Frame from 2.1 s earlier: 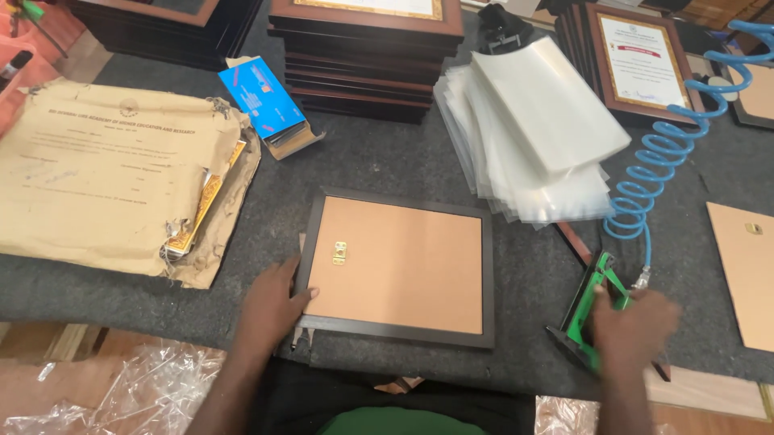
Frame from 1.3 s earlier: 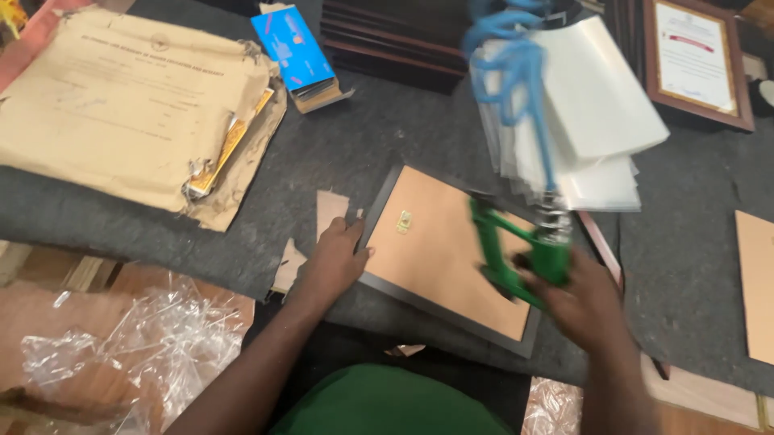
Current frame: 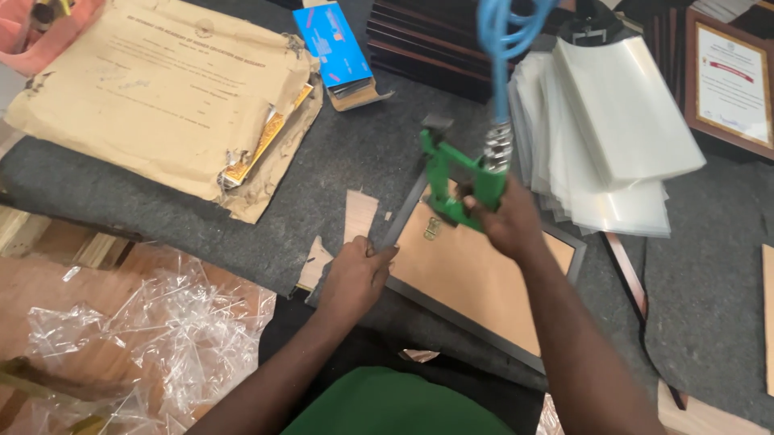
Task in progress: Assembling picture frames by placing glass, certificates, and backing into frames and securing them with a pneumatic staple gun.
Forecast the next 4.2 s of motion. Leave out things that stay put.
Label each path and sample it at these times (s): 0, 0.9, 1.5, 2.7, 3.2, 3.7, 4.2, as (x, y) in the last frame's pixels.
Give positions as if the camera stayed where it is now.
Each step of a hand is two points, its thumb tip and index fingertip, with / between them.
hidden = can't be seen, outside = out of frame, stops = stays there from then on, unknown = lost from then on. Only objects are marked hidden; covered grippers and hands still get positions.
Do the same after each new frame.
black picture frame with brown backing: (478, 268) (478, 265) (473, 284) (475, 290) (467, 282) (469, 281) (436, 239)
green pneumatic staple gun: (462, 181) (521, 227) (473, 252) (591, 180) (592, 257) (624, 299) (588, 284)
left hand: (386, 266)/(396, 247) (436, 180)/(434, 176) (384, 237)/(382, 231) (383, 261)/(394, 250) (438, 237)/(449, 215) (448, 217)/(448, 216) (380, 196)/(379, 165)
right hand: (465, 201)/(475, 180) (520, 243)/(533, 224) (471, 268)/(481, 250) (576, 195)/(600, 177) (586, 258)/(605, 244) (623, 303)/(642, 295) (580, 292)/(597, 278)

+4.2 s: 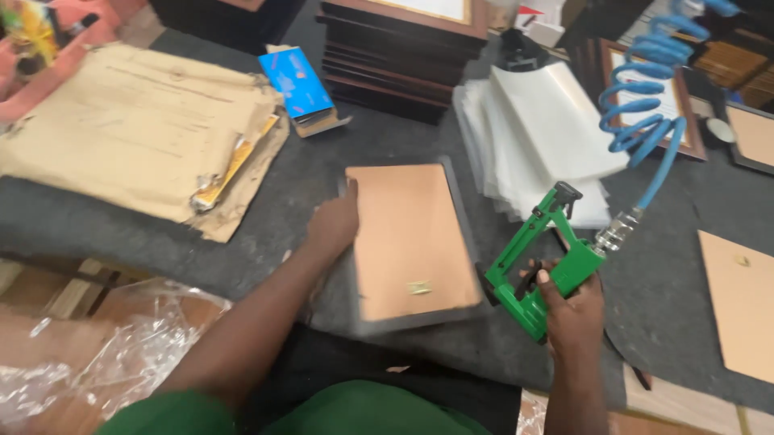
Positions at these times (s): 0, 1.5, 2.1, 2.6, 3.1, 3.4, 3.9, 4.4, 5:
black picture frame with brown backing: (411, 244) (454, 265) (415, 250) (436, 253) (423, 250) (426, 249) (427, 256) (435, 255) (424, 256)
green pneumatic staple gun: (544, 266) (458, 163) (475, 252) (378, 213) (458, 139) (479, 126) (518, 219) (566, 303) (566, 308)
left hand: (357, 206)/(355, 179) (375, 226)/(377, 222) (353, 273)/(344, 234) (336, 253)/(342, 236) (339, 257)/(355, 234) (339, 256)/(358, 236) (355, 239)/(359, 236) (394, 220)/(403, 201) (396, 287)/(407, 254)
right hand: (538, 274)/(551, 260) (457, 180)/(480, 157) (474, 262)/(482, 247) (391, 236)/(405, 215) (458, 151)/(477, 125) (477, 146)/(495, 126) (522, 224)/(536, 210) (579, 288)/(593, 280) (479, 287)/(499, 266)

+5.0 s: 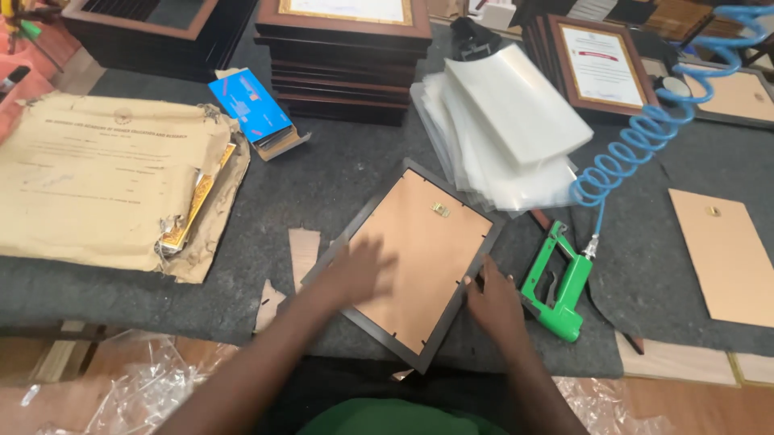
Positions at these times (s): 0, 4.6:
left hand: (386, 297)/(392, 261) (301, 165)/(302, 142)

